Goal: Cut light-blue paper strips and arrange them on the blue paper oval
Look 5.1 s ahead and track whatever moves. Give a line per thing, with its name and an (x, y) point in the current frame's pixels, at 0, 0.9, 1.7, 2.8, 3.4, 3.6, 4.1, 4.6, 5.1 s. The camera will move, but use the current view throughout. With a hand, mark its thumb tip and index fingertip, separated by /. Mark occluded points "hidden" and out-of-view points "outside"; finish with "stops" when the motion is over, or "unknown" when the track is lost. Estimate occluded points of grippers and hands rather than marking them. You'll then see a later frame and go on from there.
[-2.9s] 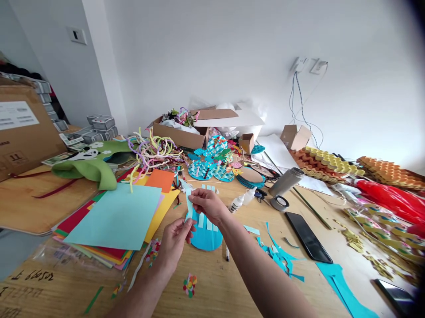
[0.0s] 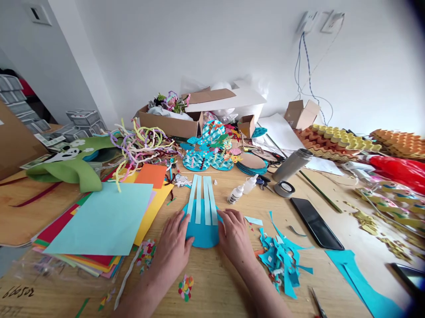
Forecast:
left hand: (188, 234)/(191, 216) (191, 237)/(194, 222) (191, 237)/(194, 222) (190, 236)/(197, 225) (192, 236)/(198, 226) (193, 237)/(199, 226) (194, 237)/(200, 226) (195, 236)/(202, 227) (197, 234)/(204, 227)
right hand: (221, 221)/(215, 212) (199, 237)/(198, 218) (200, 236)/(197, 221) (200, 235)/(196, 221) (204, 231)/(199, 220) (210, 226)/(205, 219) stops

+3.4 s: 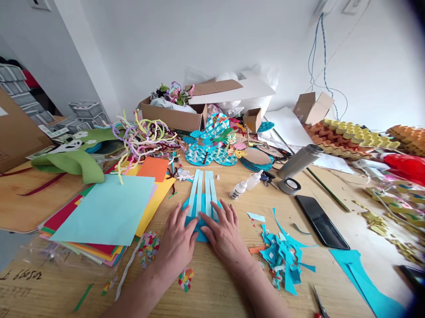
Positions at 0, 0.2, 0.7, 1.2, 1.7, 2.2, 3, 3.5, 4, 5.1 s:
left hand: (192, 230)/(199, 220) (194, 230)/(200, 220) (195, 231)/(201, 220) (196, 230)/(203, 221) (198, 228)/(205, 221) (202, 228)/(206, 220) (205, 231)/(208, 220) stops
right hand: (205, 225)/(200, 214) (211, 221)/(206, 214) (210, 222)/(205, 215) (210, 223)/(204, 216) (212, 223)/(204, 214) (213, 223)/(204, 213) (228, 222)/(213, 217) (228, 224)/(212, 218) (227, 225)/(213, 219) (212, 216)/(197, 209)

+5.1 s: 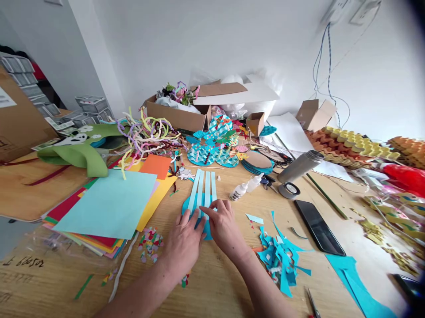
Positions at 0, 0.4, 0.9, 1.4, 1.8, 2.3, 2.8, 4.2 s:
right hand: (211, 215)/(198, 207) (199, 211)/(190, 211) (197, 213)/(189, 212) (196, 214)/(188, 212) (220, 212)/(203, 206) (217, 220)/(203, 214) stops

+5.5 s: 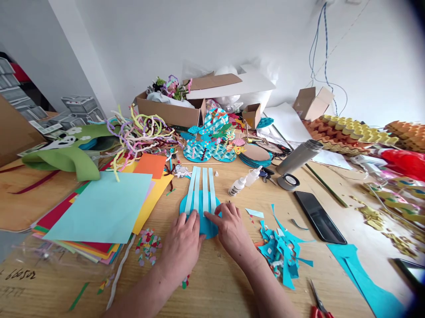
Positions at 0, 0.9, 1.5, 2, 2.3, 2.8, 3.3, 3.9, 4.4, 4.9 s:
right hand: (215, 219)/(202, 211) (216, 219)/(202, 213) (217, 219)/(202, 212) (226, 215)/(211, 213) (227, 215)/(212, 214) (225, 215)/(211, 214) (225, 215)/(212, 214) (226, 216)/(213, 216) (225, 215)/(210, 212) (203, 206)/(190, 203)

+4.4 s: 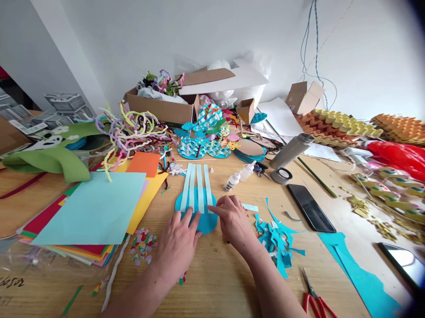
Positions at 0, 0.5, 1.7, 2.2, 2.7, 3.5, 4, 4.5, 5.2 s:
white pen with gray cap: hidden (222, 202) (222, 202) (222, 202) (222, 202) (222, 202) (227, 219) (223, 209) (228, 216)
right hand: (221, 211)/(206, 208) (198, 203)/(186, 200) (181, 203)/(183, 194) (181, 203)/(182, 192) (198, 185)/(195, 178) (223, 212)/(214, 209) (228, 215)/(225, 198) (227, 212)/(222, 206) (223, 212)/(214, 206)

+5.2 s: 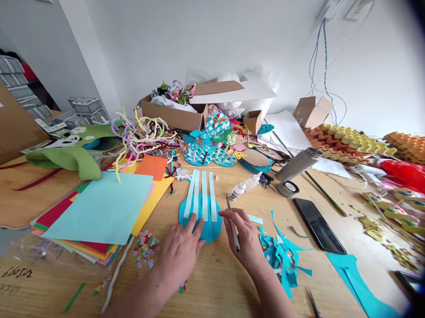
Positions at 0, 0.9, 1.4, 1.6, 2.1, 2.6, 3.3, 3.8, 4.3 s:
white pen with gray cap: (233, 225) (218, 236) (218, 235) (227, 228) (238, 219) (235, 219) (239, 220) (234, 227) (231, 226)
right hand: (227, 221)/(219, 214) (216, 229)/(202, 220) (216, 230)/(202, 221) (221, 224)/(211, 213) (225, 215)/(224, 221) (224, 215)/(224, 224) (228, 215)/(224, 219) (223, 219)/(217, 217) (222, 220)/(215, 218)

